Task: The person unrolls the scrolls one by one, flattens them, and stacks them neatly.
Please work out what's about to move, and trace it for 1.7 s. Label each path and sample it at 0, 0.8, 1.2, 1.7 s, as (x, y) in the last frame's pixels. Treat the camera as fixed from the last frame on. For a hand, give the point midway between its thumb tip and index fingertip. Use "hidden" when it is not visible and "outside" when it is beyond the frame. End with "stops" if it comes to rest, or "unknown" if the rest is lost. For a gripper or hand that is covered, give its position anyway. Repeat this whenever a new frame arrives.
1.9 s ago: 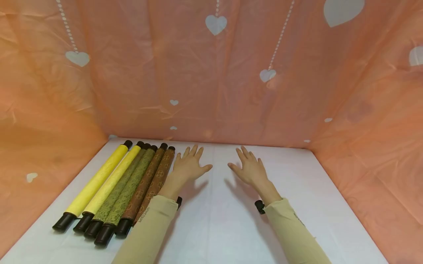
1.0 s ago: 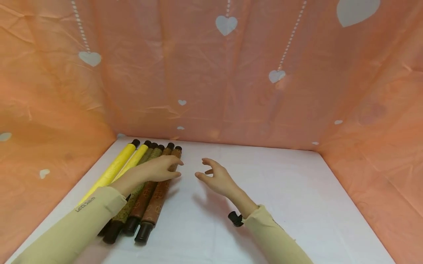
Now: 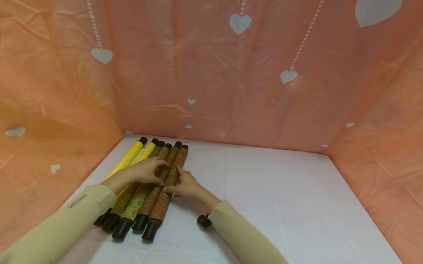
brown patterned scroll: (165, 186) (170, 187) (181, 188) (213, 190)
left hand: (164, 176) (166, 177) (178, 178) (209, 179)
right hand: (168, 176) (173, 176) (185, 175) (216, 176)

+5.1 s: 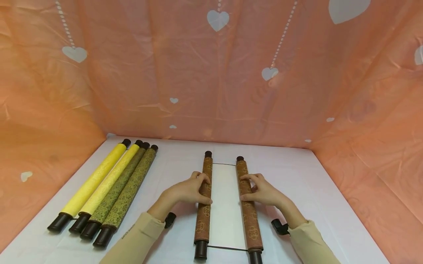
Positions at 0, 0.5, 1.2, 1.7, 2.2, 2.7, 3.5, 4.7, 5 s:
brown patterned scroll: (225, 202) (226, 203) (227, 202) (228, 203) (228, 203) (229, 203) (232, 203) (235, 203) (235, 203)
left hand: (209, 194) (206, 190) (199, 187) (198, 186) (194, 184) (188, 182) (181, 183) (168, 187) (169, 190)
right hand: (238, 188) (243, 188) (251, 185) (254, 184) (261, 182) (267, 181) (277, 182) (290, 186) (291, 191)

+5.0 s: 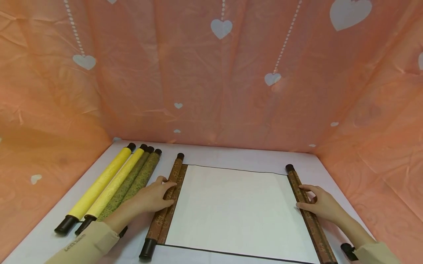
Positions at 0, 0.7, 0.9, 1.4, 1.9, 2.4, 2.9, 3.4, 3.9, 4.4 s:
brown patterned scroll: (239, 208) (239, 207) (239, 207) (239, 207) (237, 201) (232, 187) (229, 184) stops
left hand: (173, 193) (172, 195) (172, 196) (170, 195) (167, 186) (168, 175) (166, 174) (167, 175) (167, 178) (162, 169)
right hand: (295, 196) (304, 196) (305, 197) (301, 202) (302, 191) (292, 178) (286, 176) (285, 178) (284, 179) (250, 169)

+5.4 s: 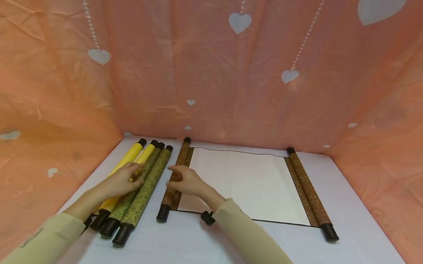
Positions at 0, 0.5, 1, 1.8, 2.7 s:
green patterned scroll: (140, 190) (142, 189) (143, 190) (148, 184) (203, 171)
left hand: (142, 173) (143, 178) (146, 178) (151, 171) (199, 164)
right hand: (163, 176) (147, 179) (147, 177) (153, 174) (209, 159)

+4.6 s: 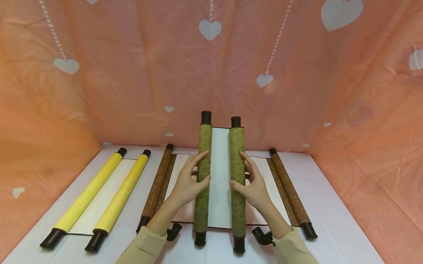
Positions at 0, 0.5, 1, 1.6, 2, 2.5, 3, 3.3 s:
left hand: (207, 164) (200, 162) (203, 162) (195, 159) (192, 158) (192, 159) (185, 156) (182, 155)
right hand: (233, 167) (241, 164) (237, 163) (246, 160) (251, 160) (248, 159) (255, 159) (258, 157)

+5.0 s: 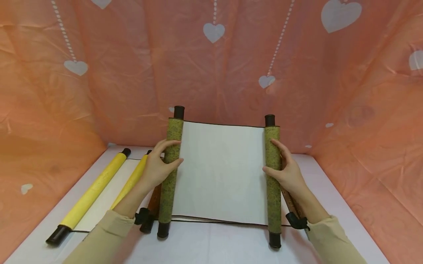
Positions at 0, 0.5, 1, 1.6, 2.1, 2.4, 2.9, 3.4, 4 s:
left hand: (179, 151) (169, 152) (166, 150) (163, 151) (155, 153) (158, 153) (153, 152) (146, 151) (147, 152)
right hand: (264, 153) (271, 153) (273, 154) (276, 155) (284, 157) (284, 156) (286, 157) (294, 156) (292, 158)

